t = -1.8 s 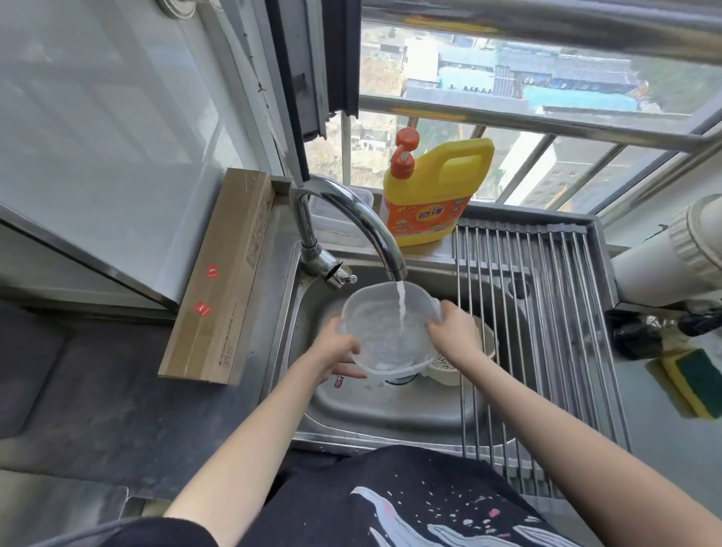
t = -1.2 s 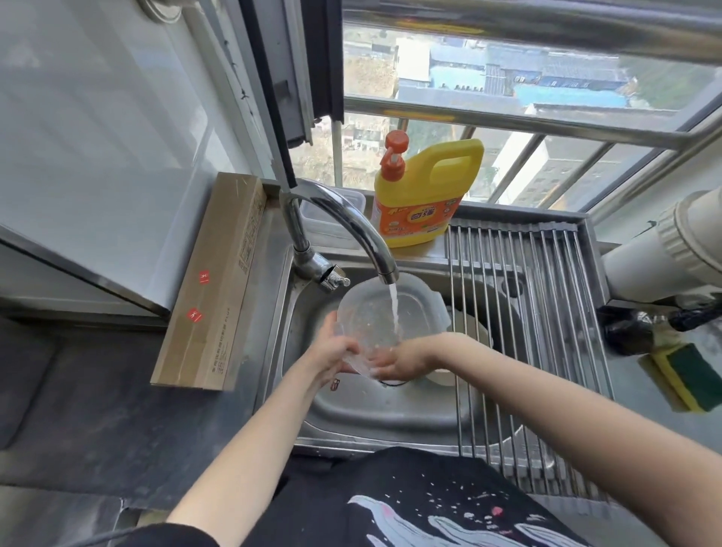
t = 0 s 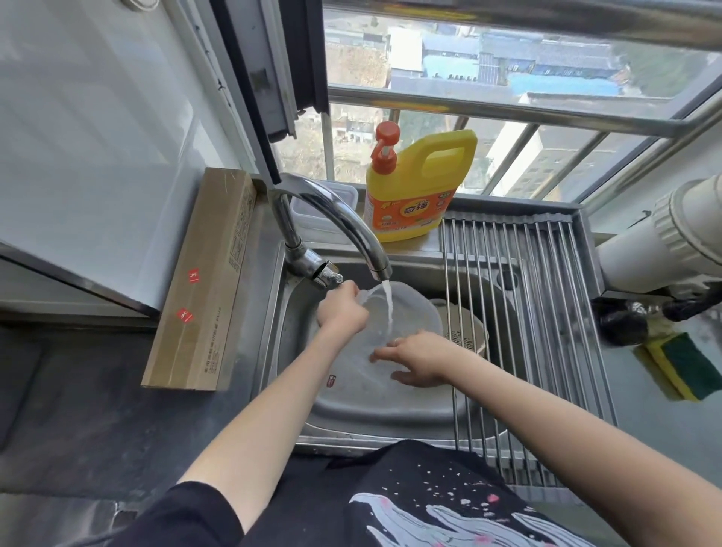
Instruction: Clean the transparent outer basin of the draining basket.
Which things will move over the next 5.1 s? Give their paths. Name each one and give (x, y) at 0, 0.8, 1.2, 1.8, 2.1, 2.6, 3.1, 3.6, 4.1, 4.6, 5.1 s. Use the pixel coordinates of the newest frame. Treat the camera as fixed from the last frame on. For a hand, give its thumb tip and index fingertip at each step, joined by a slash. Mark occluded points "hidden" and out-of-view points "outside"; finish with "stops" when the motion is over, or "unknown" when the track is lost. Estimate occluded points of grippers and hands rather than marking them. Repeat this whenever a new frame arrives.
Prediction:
transparent plastic basin: (395, 325) (393, 314) (403, 307) (382, 320) (385, 321) (382, 313) (377, 332) (382, 328) (375, 325) (365, 329) (378, 335)
left hand: (352, 307)/(356, 297) (361, 342)/(359, 322) (371, 330)/(374, 310) (355, 336)/(353, 334) (364, 334)/(362, 324) (351, 327)/(340, 322) (352, 356)/(347, 350) (332, 313)/(341, 326) (333, 303)/(363, 330) (341, 356)/(337, 330) (334, 345)/(334, 335)
right hand: (392, 371)/(374, 351) (406, 355)/(424, 349) (437, 354)/(415, 350) (412, 350)/(415, 352) (436, 377)/(424, 375) (424, 339)/(400, 328) (410, 344)/(409, 335) (424, 303)/(410, 320) (378, 336)/(390, 352) (409, 336)/(406, 311) (412, 312)/(410, 335)

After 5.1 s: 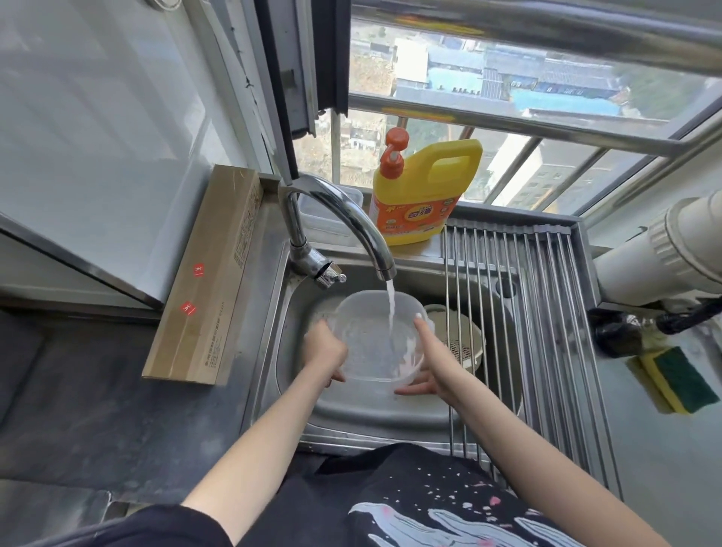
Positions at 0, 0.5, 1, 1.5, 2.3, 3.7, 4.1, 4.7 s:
transparent plastic basin: (378, 336) (400, 320) (388, 337) (408, 314) (392, 313) (426, 330) (399, 378) (465, 346)
left hand: (334, 345)/(334, 334) (351, 314)/(355, 289) (332, 336)/(334, 337) (376, 332)/(370, 313) (361, 360)/(369, 319) (361, 295)/(386, 321) (374, 348)/(377, 350) (414, 322)/(429, 341)
right hand: (413, 315)/(409, 338) (440, 319)/(424, 324) (435, 308)/(415, 339) (436, 328)/(435, 320) (426, 325)/(428, 297) (437, 381)/(428, 340) (446, 360)/(451, 352) (504, 337)/(519, 317)

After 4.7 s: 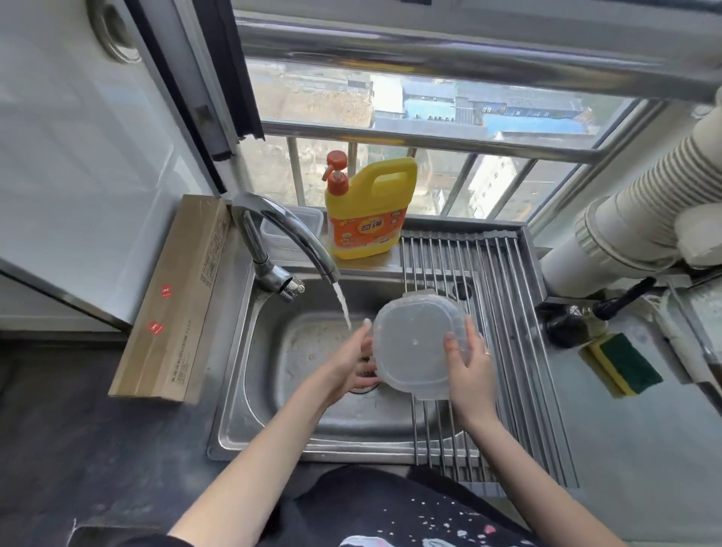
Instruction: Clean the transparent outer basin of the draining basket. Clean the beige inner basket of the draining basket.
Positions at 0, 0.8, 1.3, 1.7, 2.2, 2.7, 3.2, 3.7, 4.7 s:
transparent plastic basin: (421, 344) (451, 264) stops
beige perforated inner basket: (412, 349) (412, 349) (412, 349) (412, 349) (412, 349) (404, 338) (336, 324) (319, 359) (340, 335)
left hand: (370, 325)/(389, 342) (438, 262)/(416, 242) (439, 257)/(419, 242) (415, 263)/(401, 253) (373, 352)/(373, 356) (341, 362)/(348, 361) (298, 314)/(322, 334) (285, 375)/(292, 348) (315, 338)/(325, 324)
right hand: (447, 329)/(465, 312) (484, 249)/(475, 254) (484, 251)/(479, 256) (483, 249)/(487, 246) (390, 357)/(381, 341) (381, 350)/(379, 344) (320, 368)/(315, 362) (351, 359)/(357, 352) (375, 339)/(380, 310)

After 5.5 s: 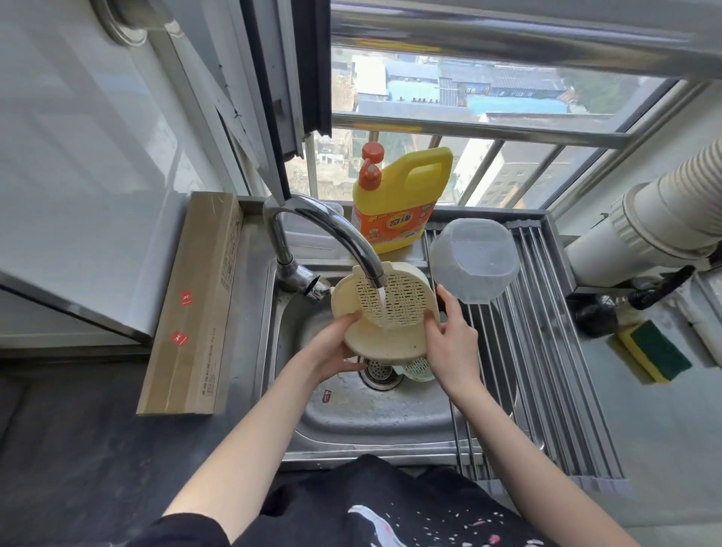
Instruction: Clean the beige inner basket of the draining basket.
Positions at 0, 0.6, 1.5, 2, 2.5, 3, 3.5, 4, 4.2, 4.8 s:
beige perforated inner basket: (385, 311) (409, 305) (406, 298) (397, 303) (381, 322) (409, 302) (387, 297) (347, 254) (353, 242) (347, 240)
left hand: (365, 316)/(368, 320) (397, 306)/(376, 286) (374, 295)/(396, 309) (376, 298)/(404, 314) (352, 330)/(379, 335) (388, 314)/(371, 294) (375, 293)/(349, 287) (342, 275)/(304, 278) (352, 261)/(319, 269) (348, 274)/(314, 268)
right hand: (428, 306)/(439, 283) (443, 309)/(437, 309) (461, 271)/(450, 252) (437, 253)/(426, 256) (421, 269)/(406, 283) (437, 258)/(428, 253) (446, 253)/(436, 241) (353, 116)/(347, 131) (348, 147)/(347, 166) (346, 166)/(340, 171)

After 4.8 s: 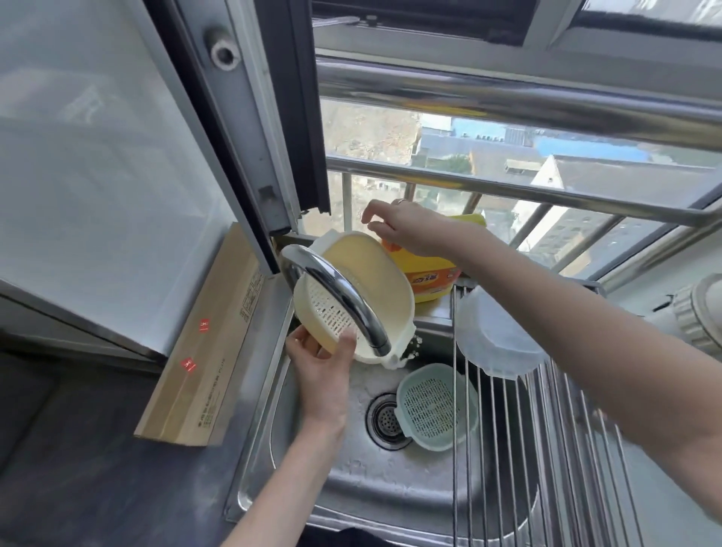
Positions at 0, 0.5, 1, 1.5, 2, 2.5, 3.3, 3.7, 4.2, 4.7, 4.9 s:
beige perforated inner basket: (354, 300) (359, 302) (356, 401) (370, 420) (379, 398) (376, 389) (404, 406) (375, 423) (375, 384) (379, 375) (381, 377)
left hand: (353, 332)/(321, 320) (353, 336)/(326, 320) (338, 442)/(315, 405) (342, 462)/(334, 419) (367, 434)/(362, 406) (377, 379)/(360, 384) (358, 382)/(377, 420) (354, 409)/(359, 418) (367, 390)/(341, 357) stops
right hand: (370, 220)/(366, 222) (367, 202)/(368, 193) (338, 466)/(355, 419) (364, 473)/(377, 438) (410, 451)/(403, 420) (400, 387)/(420, 349) (444, 400)/(414, 394) (423, 408)/(382, 394) (381, 404)/(378, 363) (361, 423)/(363, 394) (383, 405)/(394, 375)

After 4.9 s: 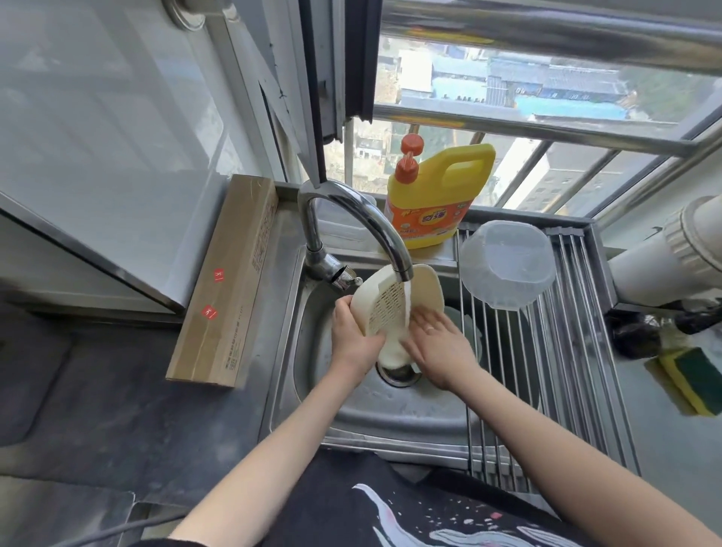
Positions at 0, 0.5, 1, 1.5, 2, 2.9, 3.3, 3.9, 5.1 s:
beige perforated inner basket: (397, 314) (397, 310) (404, 308) (405, 315) (431, 330) (395, 335) (382, 340) (406, 338) (414, 323)
left hand: (384, 328)/(359, 300) (386, 320)/(359, 294) (380, 312)/(362, 292) (391, 336)/(386, 326) (400, 333)/(398, 315) (350, 325)/(377, 325) (342, 303)/(357, 315) (393, 285)/(377, 321) (383, 284)/(389, 303)
right hand: (401, 336)/(406, 314) (395, 335)/(387, 322) (381, 354)/(372, 345) (444, 308)/(444, 270) (476, 342)/(469, 321) (421, 317)/(418, 316) (420, 319)/(428, 325) (443, 298)/(430, 312) (456, 303)/(438, 309)

